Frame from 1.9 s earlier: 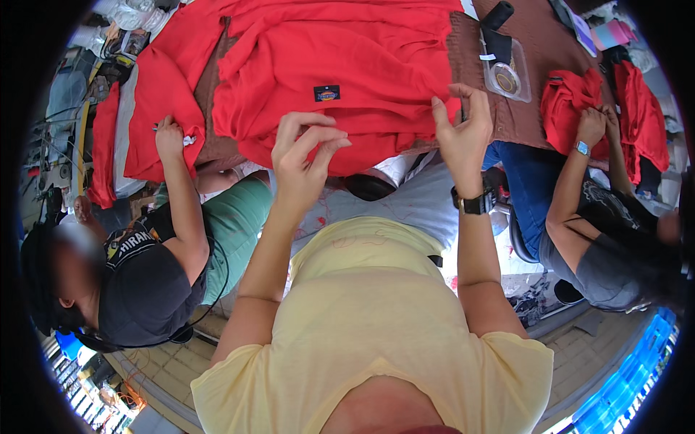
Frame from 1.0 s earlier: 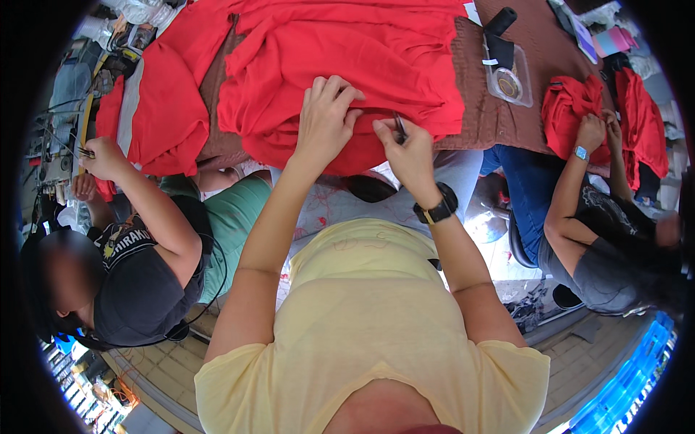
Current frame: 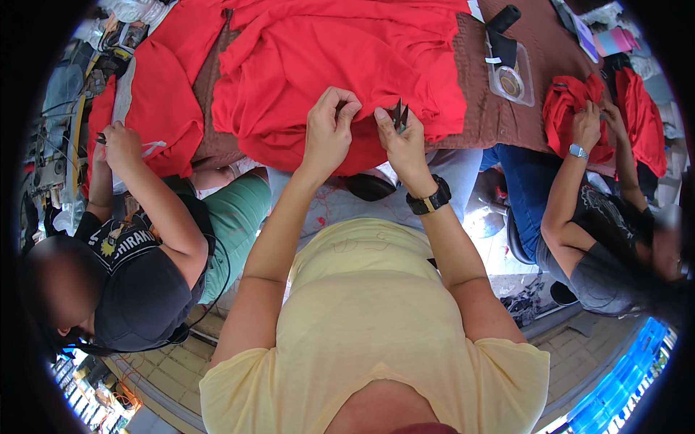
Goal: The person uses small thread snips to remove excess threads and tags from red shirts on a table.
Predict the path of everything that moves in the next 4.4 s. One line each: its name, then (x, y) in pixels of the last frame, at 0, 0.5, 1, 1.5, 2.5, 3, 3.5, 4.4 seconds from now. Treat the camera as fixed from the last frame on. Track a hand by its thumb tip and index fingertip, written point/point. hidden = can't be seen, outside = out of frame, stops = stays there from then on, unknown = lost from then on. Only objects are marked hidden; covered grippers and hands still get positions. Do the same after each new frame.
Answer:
small thread snips: (400, 118) (358, 136) (352, 137) (372, 149) (432, 127) (417, 124) (413, 118) (414, 127)
left hand: (355, 103)/(352, 105) (343, 108)/(346, 111) (345, 115)/(348, 118) (332, 150)/(328, 149) (373, 133)/(369, 116) (386, 111)/(380, 108) (381, 113)/(378, 103) (380, 115)/(380, 117)
right hand: (377, 111)/(374, 119) (362, 125)/(356, 146) (362, 120)/(347, 144) (372, 126)/(364, 148) (407, 119)/(408, 119) (397, 118)/(395, 119) (392, 112)/(391, 113) (394, 118)/(391, 123)

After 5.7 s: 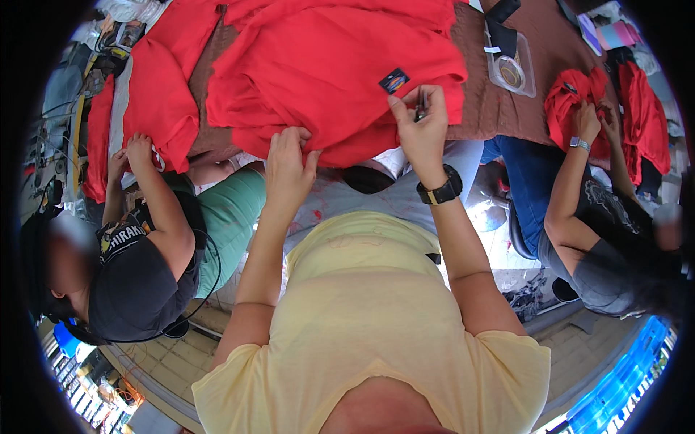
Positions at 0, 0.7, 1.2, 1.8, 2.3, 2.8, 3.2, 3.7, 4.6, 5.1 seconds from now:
red shirt with dark label: (335, 74) (326, 56) (329, 57) (328, 61) (327, 62) (329, 64) stops
small thread snips: (420, 110) (412, 82) (392, 89) (400, 110) (382, 105) (359, 119) (365, 117) (356, 109) (390, 91) (400, 95)
left hand: (320, 150)/(303, 134) (320, 106)/(302, 65) (361, 108)/(353, 83) (359, 100)/(348, 82) (354, 104)/(349, 92) (337, 103)/(336, 102) (341, 105)/(338, 101) (344, 105)/(344, 103) (361, 116)/(341, 104) (352, 99)/(351, 99)
right hand: (394, 95)/(412, 94) (386, 79)/(389, 73) (363, 87)/(366, 85) (375, 104)/(378, 95) (361, 97)/(371, 94) (358, 100)/(354, 129) (359, 96)/(362, 130) (355, 94)/(359, 126) (363, 89)/(364, 101) (374, 89)/(370, 101)

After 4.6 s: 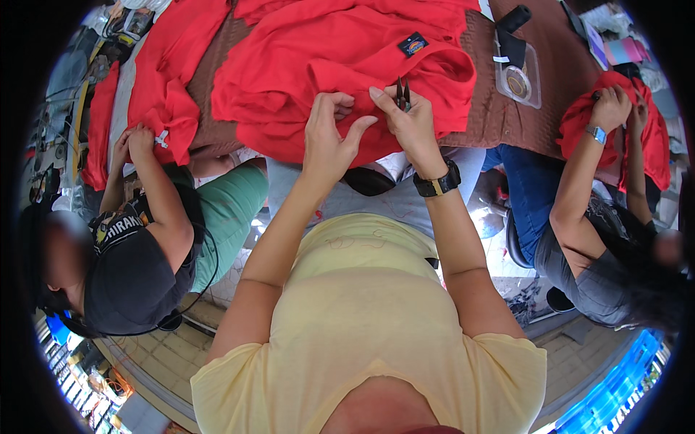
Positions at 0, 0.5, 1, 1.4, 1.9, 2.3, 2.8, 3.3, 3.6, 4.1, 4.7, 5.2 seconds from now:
small thread snips: (403, 95) (413, 99) (414, 102) (395, 130) (416, 117) (423, 96) (433, 98) (427, 100) (429, 101) (428, 101) (423, 110) (434, 113)
left hand: (372, 119)/(352, 104) (363, 100)/(363, 101) (368, 102)/(366, 102) (366, 102)/(367, 103) (367, 156)/(365, 148) (360, 105)/(349, 87) (385, 105)/(380, 85) (385, 99)/(379, 93) (379, 92)/(374, 92) (388, 104)/(390, 92) (381, 102)/(380, 100) (381, 104)/(385, 109)
right hand: (376, 91)/(375, 104) (388, 92)/(382, 103) (390, 93)/(383, 107) (397, 102)/(386, 134) (408, 97)/(406, 130) (402, 89)/(396, 91) (405, 93)/(402, 79) (398, 103)/(410, 84) (401, 104)/(399, 87) (399, 101)/(402, 93) (400, 103)/(404, 89) (419, 107)/(414, 102)

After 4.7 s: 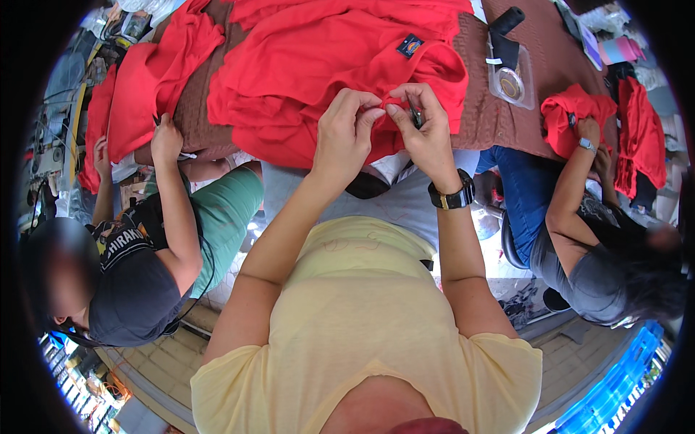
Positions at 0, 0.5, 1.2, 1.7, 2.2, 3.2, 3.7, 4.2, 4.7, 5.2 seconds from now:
small thread snips: (415, 114) (426, 116) (399, 129) (425, 127) (420, 103) (403, 98) (415, 99) (415, 101) (416, 104) (423, 109)
left hand: (373, 107)/(372, 105) (374, 108)/(377, 113) (377, 122)/(376, 123) (363, 156)/(362, 152) (376, 136)/(367, 124) (357, 107)/(348, 72) (365, 104)/(366, 91) (361, 98)/(362, 92) (367, 106)/(362, 106) (370, 114)/(371, 113)
right hand: (392, 107)/(396, 93) (411, 111)/(406, 106) (397, 108)/(395, 138) (429, 102)/(420, 132) (398, 99)/(401, 100) (378, 100)/(390, 78) (381, 105)/(391, 88) (383, 106)/(395, 84) (386, 110)/(396, 86) (392, 115)/(406, 99)

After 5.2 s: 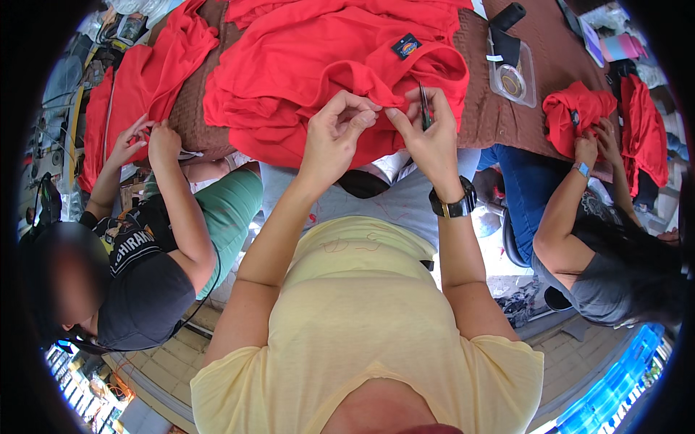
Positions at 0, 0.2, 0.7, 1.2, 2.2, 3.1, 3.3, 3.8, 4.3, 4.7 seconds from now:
small thread snips: (424, 107) (422, 116) (420, 114) (387, 132) (412, 116) (381, 131) (386, 127) (385, 154) (414, 43) (429, 56)
left hand: (370, 112)/(370, 111) (370, 114)/(367, 110) (369, 113)/(367, 112) (370, 121)/(371, 122) (367, 106)/(366, 88) (363, 110)/(362, 108) (365, 113)/(365, 110) (340, 131)/(335, 123) (363, 113)/(369, 81) (353, 117)/(341, 71)
right hand: (392, 113)/(406, 97) (392, 112)/(405, 98) (392, 109)/(402, 97) (392, 113)/(378, 141) (388, 106)/(389, 99) (382, 108)/(372, 138) (381, 102)/(375, 132) (362, 153)/(370, 160) (413, 37)/outside (432, 59)/(435, 14)

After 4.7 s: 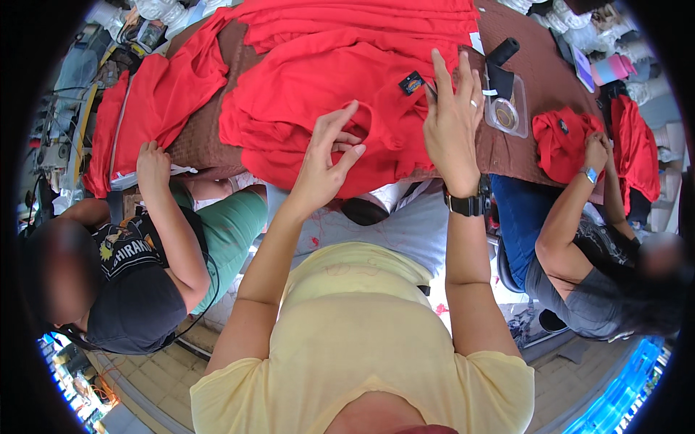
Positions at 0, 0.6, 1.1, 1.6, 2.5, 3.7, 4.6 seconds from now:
small thread snips: (430, 92) (424, 104) (509, 101) (407, 127) (405, 137) (412, 148) (452, 147)
left hand: (359, 147)/(350, 104) (209, 118)/(174, 118) (371, 153)/(377, 123) (346, 138)/(336, 93) (332, 147)/(331, 122) (358, 171)/(353, 173) (243, 92)/(216, 59)
right hand: (433, 95)/(437, 53) (425, 104)/(423, 65) (505, 90)/(513, 78) (375, 132)/(383, 109) (373, 141)/(377, 123) (383, 151)/(386, 134) (429, 136)/(440, 125)

